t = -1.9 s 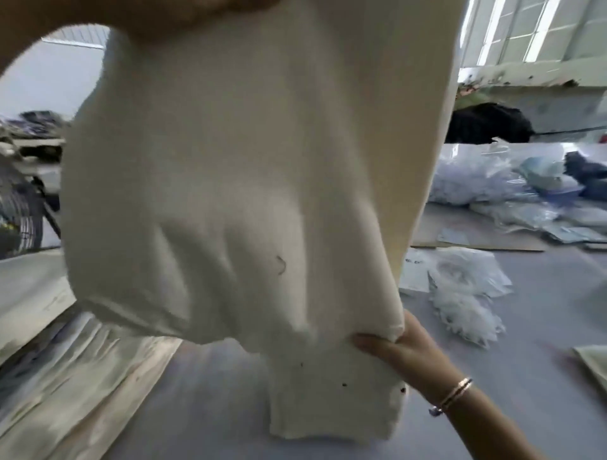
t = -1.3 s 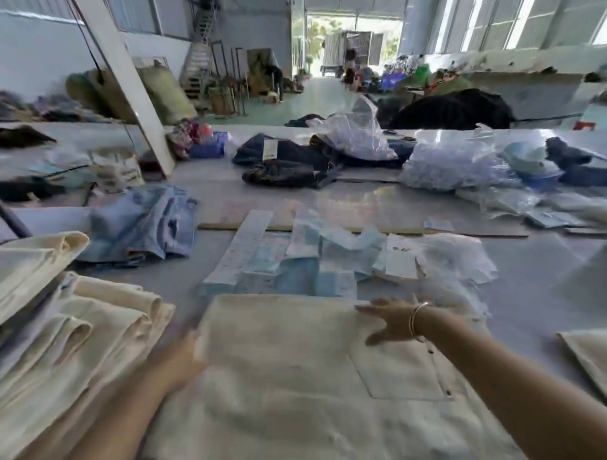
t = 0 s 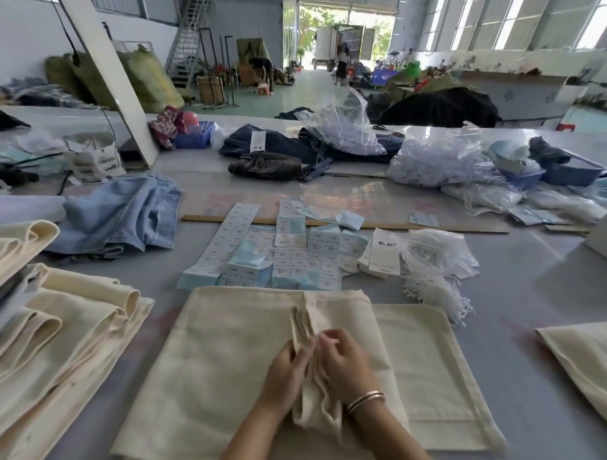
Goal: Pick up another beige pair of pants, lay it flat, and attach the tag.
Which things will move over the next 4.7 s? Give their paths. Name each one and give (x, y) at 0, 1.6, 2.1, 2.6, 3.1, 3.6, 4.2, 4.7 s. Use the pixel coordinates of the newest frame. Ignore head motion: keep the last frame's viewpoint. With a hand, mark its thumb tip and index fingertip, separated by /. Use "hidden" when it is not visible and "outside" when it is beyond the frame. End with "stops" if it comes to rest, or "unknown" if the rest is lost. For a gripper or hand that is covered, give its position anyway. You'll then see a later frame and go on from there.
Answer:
beige pants: (285, 370) (288, 374) (285, 377) (316, 374) (312, 364) stops
white hang tag: (385, 252) (385, 252) (385, 252) (385, 252) (385, 252) (382, 249) (336, 257) (308, 322)
left hand: (310, 334)/(320, 346) (309, 355)/(322, 355) (298, 342)/(324, 347) (328, 359)/(331, 333) (329, 378)/(333, 360) (330, 381)/(332, 357) (298, 295)/(316, 302) (305, 306)/(300, 300)
right hand: (315, 335)/(316, 339) (360, 333)/(355, 337) unknown

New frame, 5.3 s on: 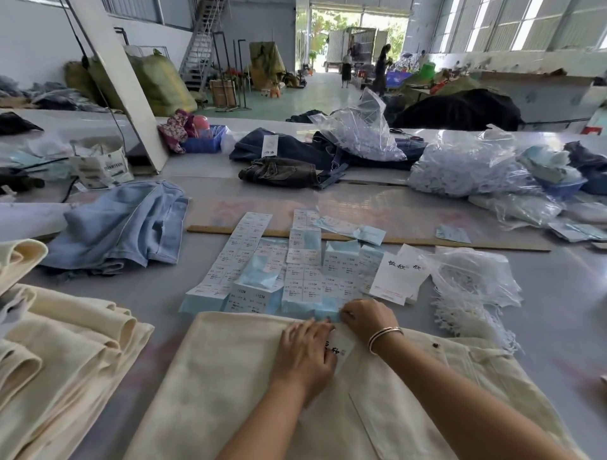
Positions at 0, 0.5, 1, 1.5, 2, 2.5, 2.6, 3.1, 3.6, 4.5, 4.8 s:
white hang tag: (334, 358) (331, 353) (333, 341) (349, 434) (341, 434) (329, 413) (329, 408) (374, 421) (374, 415) stops
small white sticker label: hidden (350, 290) (397, 318) (357, 416) (342, 423) (330, 405) (329, 400) (365, 414) (366, 411) hidden hidden
left hand: (332, 347)/(333, 321) (331, 348)/(332, 320) (307, 317)/(310, 308) (324, 374)/(336, 376) (331, 372)/(336, 370) (320, 365)/(319, 354) (318, 364)/(315, 353) (366, 372)/(353, 337) (362, 385)/(361, 373) (425, 301)/(416, 311) (415, 300)/(415, 307)
right hand: (340, 307)/(344, 312) (346, 283)/(349, 286) (404, 315)/(402, 317) (347, 417)/(342, 396) (335, 427)/(330, 414) (321, 442)/(315, 428) (332, 417)/(324, 414) (434, 329)/(428, 326) (438, 308)/(435, 309) (426, 313)/(425, 312) (430, 316)/(430, 316)

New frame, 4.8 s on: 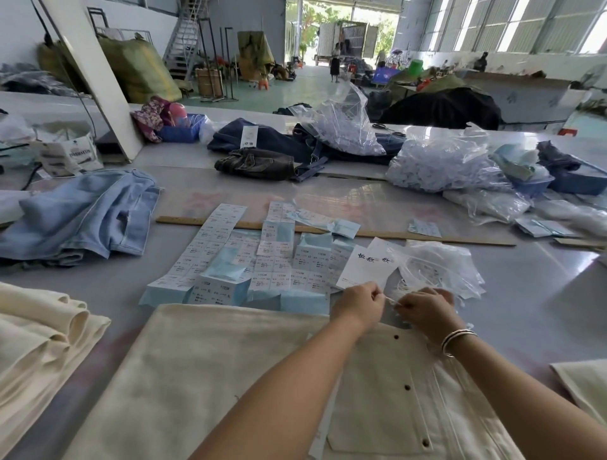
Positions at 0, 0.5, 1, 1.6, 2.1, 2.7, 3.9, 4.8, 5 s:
beige pants: (289, 389) (289, 389) (289, 389) (289, 389) (289, 389) (289, 389) (289, 389) (289, 389) (281, 412)
white hang tag: (330, 403) (330, 403) (307, 414) (327, 385) (288, 381) (296, 380) (302, 408) (412, 406) (400, 404)
small white sticker label: hidden (312, 395) (309, 405) (300, 388) (293, 376) hidden (307, 398) (410, 402) (400, 400)
white tag string: (391, 300) (321, 285) (332, 356) (366, 315) (325, 340) (317, 344) (304, 328) (439, 352) (428, 348)
left hand: (379, 292)/(378, 299) (312, 278)/(312, 289) (297, 398)/(295, 400) (348, 379)/(327, 343) (294, 348)/(299, 335) (304, 352)/(317, 336) (293, 315)/(297, 314) (325, 368)/(322, 352) (319, 377)/(315, 344)
right hand: (394, 308)/(395, 308) (388, 301)/(376, 302) (335, 333)/(325, 332) (365, 318)/(356, 319) (326, 334)/(319, 349) (320, 343)/(315, 361) (355, 336)/(348, 337) (436, 353)/(443, 365) (427, 347)/(430, 359)

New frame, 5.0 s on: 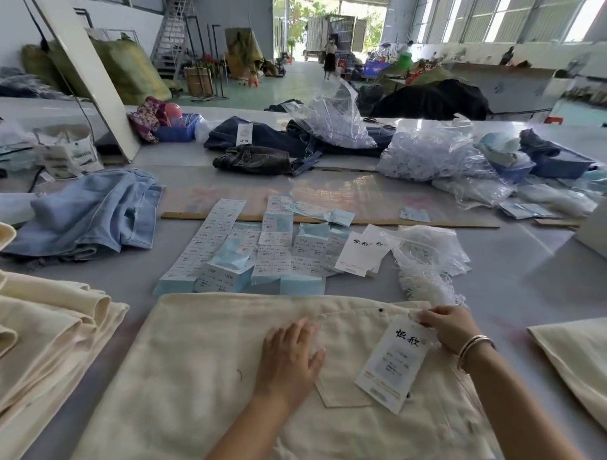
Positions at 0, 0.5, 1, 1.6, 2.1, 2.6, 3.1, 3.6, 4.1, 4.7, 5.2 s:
beige pants: (289, 379) (269, 383) (268, 380) (262, 381) (261, 384) (260, 385) (259, 386) (259, 384) (257, 384) (255, 391) (255, 391)
white hang tag: (395, 363) (406, 377) (389, 365) (362, 407) (362, 410) (361, 414) (361, 423) (363, 420) (386, 399) (400, 399) (395, 405)
small white sticker label: (395, 364) (407, 377) (389, 368) (364, 419) (365, 422) (363, 425) (362, 425) (363, 425) (387, 401) (405, 402) (397, 407)
white tag string: (418, 317) (416, 324) (398, 305) (347, 332) (347, 334) (341, 338) (339, 341) (336, 342) (360, 319) (368, 325) (366, 321)
left hand: (323, 346)/(318, 319) (300, 359)/(294, 341) (300, 332)/(298, 313) (343, 328)/(348, 321) (344, 329)/(345, 330) (339, 338)/(343, 329) (339, 339)/(341, 330) (329, 324)/(335, 332) (333, 300)/(341, 307) (360, 321)/(363, 323) (363, 322)/(364, 322)
right hand: (417, 316)/(420, 326) (392, 316)/(417, 327) (397, 303)/(396, 297) (349, 333)/(348, 330) (349, 333)/(349, 331) (348, 340)/(349, 346) (345, 337)/(343, 343) (353, 341)/(350, 351) (382, 327)/(383, 315) (376, 317)/(369, 310) (372, 320)/(367, 313)

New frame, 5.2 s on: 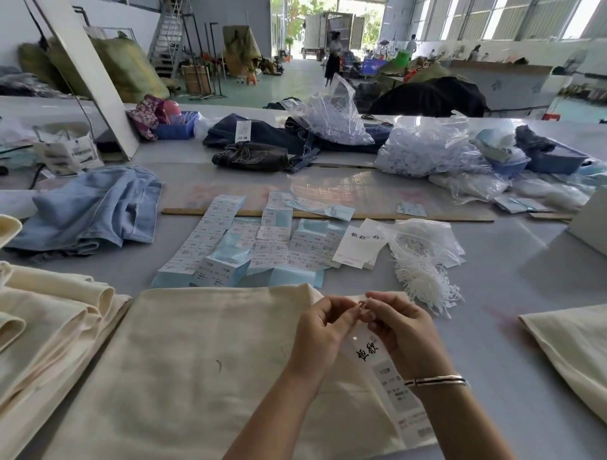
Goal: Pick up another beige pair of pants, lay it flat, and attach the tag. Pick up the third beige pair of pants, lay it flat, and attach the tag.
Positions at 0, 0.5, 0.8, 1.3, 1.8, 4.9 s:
white hang tag: (389, 384) (388, 387) (385, 387) (382, 384) (382, 372) hidden
small white sticker label: (391, 386) (391, 388) (388, 388) (385, 386) (383, 375) hidden
left hand: (359, 308)/(360, 308) (359, 307)/(363, 307) (358, 308)/(360, 310) (356, 305)/(362, 304) (327, 308)/(331, 289) unknown
right hand: (367, 305)/(363, 299) (366, 303)/(358, 299) (360, 306)/(354, 300) (355, 299)/(353, 298) (398, 296)/(394, 284) unknown

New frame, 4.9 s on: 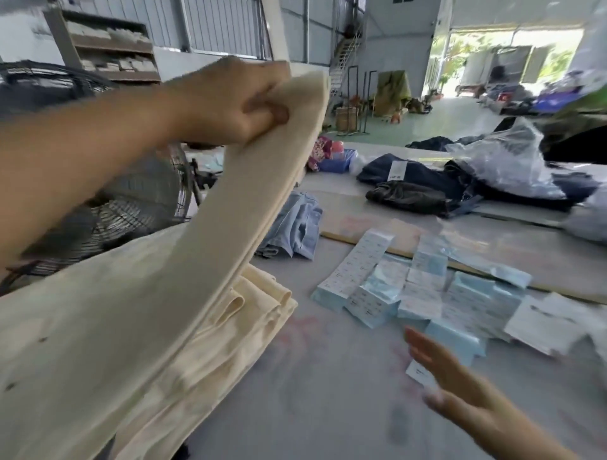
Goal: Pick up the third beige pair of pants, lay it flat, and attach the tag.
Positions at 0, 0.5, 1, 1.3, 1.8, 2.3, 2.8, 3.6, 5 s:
beige pants: hidden hidden hidden (436, 437) (451, 443) (411, 430) (412, 434) (403, 431) (455, 456)

